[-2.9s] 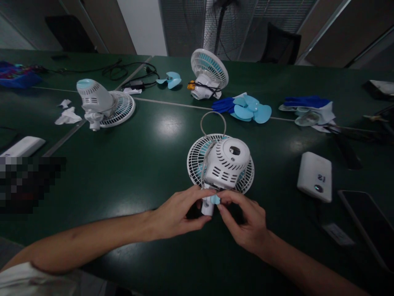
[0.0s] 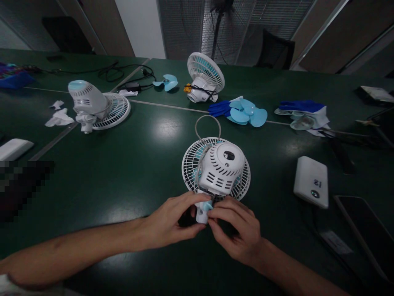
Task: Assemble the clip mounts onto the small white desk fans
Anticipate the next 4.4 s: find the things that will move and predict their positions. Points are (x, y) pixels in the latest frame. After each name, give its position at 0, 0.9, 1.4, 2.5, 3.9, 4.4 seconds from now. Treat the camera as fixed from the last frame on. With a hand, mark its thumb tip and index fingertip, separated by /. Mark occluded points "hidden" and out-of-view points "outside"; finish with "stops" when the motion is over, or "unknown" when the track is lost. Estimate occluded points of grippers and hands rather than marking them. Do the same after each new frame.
right hand: (214, 218)/(209, 216) (220, 212)/(206, 205) (217, 210)/(206, 203) (214, 211)/(211, 213) (212, 210)/(209, 205) (209, 210)/(209, 206)

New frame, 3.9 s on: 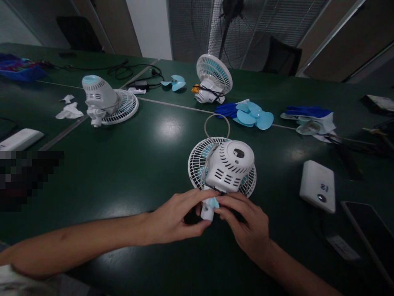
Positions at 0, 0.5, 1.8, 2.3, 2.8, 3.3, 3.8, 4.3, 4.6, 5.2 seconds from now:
light blue locking knob: (214, 203) (213, 203) (216, 204) (216, 204) (216, 204) (214, 211) (214, 215) (214, 215) stops
left hand: (208, 227)/(219, 194) (208, 227)/(219, 194) (208, 229)/(220, 196) (209, 229)/(220, 196) (209, 228)/(220, 196) (208, 234)/(218, 202) (208, 238)/(217, 206) (208, 235)/(218, 207) (208, 234)/(218, 208) (209, 234)/(221, 205)

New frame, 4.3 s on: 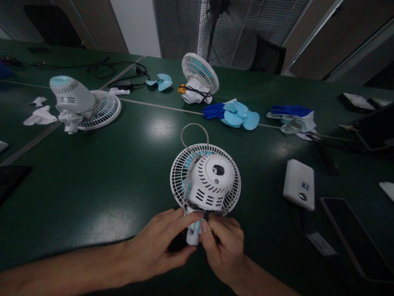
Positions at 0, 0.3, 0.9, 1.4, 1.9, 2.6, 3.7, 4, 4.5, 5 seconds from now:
left hand: (192, 247)/(201, 217) (192, 246)/(201, 219) (193, 246)/(203, 216) (195, 246)/(203, 214) (193, 243)/(202, 209) (192, 245)/(200, 211) (191, 245)/(201, 213) (190, 244)/(200, 214) (191, 244)/(200, 212) (191, 243)/(201, 215)
right hand: (205, 223)/(207, 244) (205, 223)/(209, 245) (211, 232)/(206, 222) (206, 224)/(209, 237) (209, 227)/(205, 219) (210, 225)/(202, 217) (210, 221)/(203, 219) (207, 221)/(204, 220) (213, 228)/(201, 226) (205, 225)/(205, 225)

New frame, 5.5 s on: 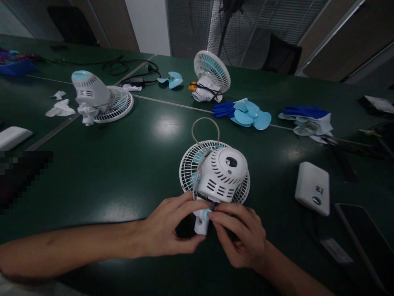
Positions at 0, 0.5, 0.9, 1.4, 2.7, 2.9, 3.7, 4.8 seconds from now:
white desk fan with open motor back: (217, 173) (217, 174) (217, 174) (217, 173) (217, 173) (217, 174) (172, 104) (167, 95)
light blue locking knob: (207, 215) (206, 214) (208, 216) (204, 213) (205, 214) (205, 214) (167, 117) (163, 105)
left hand: (199, 237)/(210, 206) (199, 236)/(209, 204) (199, 237)/(210, 207) (197, 235)/(209, 204) (197, 234)/(208, 205) (198, 235)/(210, 205) (174, 130)/(169, 113) (107, 113)/(97, 105)
right hand: (221, 221)/(211, 216) (215, 217)/(211, 213) (215, 213)/(214, 218) (220, 217)/(209, 211) (212, 213)/(217, 230) (212, 212)/(218, 231) (212, 212)/(217, 224) unknown

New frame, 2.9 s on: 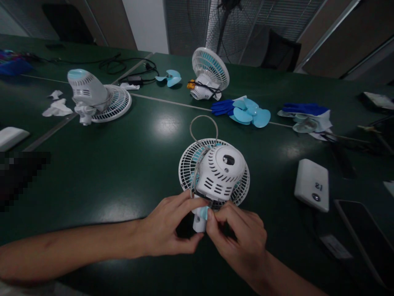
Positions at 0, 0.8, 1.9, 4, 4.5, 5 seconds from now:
white desk fan with open motor back: (216, 172) (170, 102) (164, 93) stops
light blue locking knob: (204, 213) (166, 116) (161, 103) stops
white desk fan with blue motor cap: (99, 96) (99, 96) (103, 96) (153, 152) (214, 165) (239, 169)
white forked clip mount: (84, 115) (84, 115) (84, 115) (84, 115) (84, 115) (216, 218)
white knob bolt: hidden hidden hidden (167, 190) (198, 205) (227, 218)
left hand: (198, 233)/(210, 203) (173, 129)/(167, 112) (105, 112)/(95, 105) (131, 170)/(120, 154) (197, 188)/(190, 167) (217, 220)/(212, 191)

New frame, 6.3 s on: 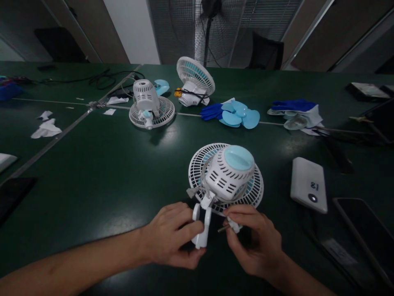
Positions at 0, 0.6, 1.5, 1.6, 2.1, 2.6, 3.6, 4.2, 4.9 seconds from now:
white forked clip mount: (201, 228) (199, 228) (207, 219) (208, 218) (206, 216) (205, 216) (202, 218) (205, 215) (204, 214)
white knob bolt: (232, 224) (228, 224) (232, 221) (230, 222) (231, 217) (222, 219) (214, 212) stops
left hand: (201, 248)/(203, 232) (192, 245)/(199, 235) (203, 245)/(209, 199) (204, 249)/(210, 199) (199, 236)/(209, 196) (199, 233)/(209, 194) (196, 208)/(205, 200) (199, 210)/(200, 210) (199, 210)/(199, 207)
right hand: (230, 225)/(228, 218) (222, 229)/(227, 217) (225, 225)/(230, 214) (226, 226)/(227, 215) (227, 219)/(226, 209) (227, 217)/(221, 209) (226, 216)/(219, 212) (228, 213)/(223, 216) (227, 213)/(223, 214)

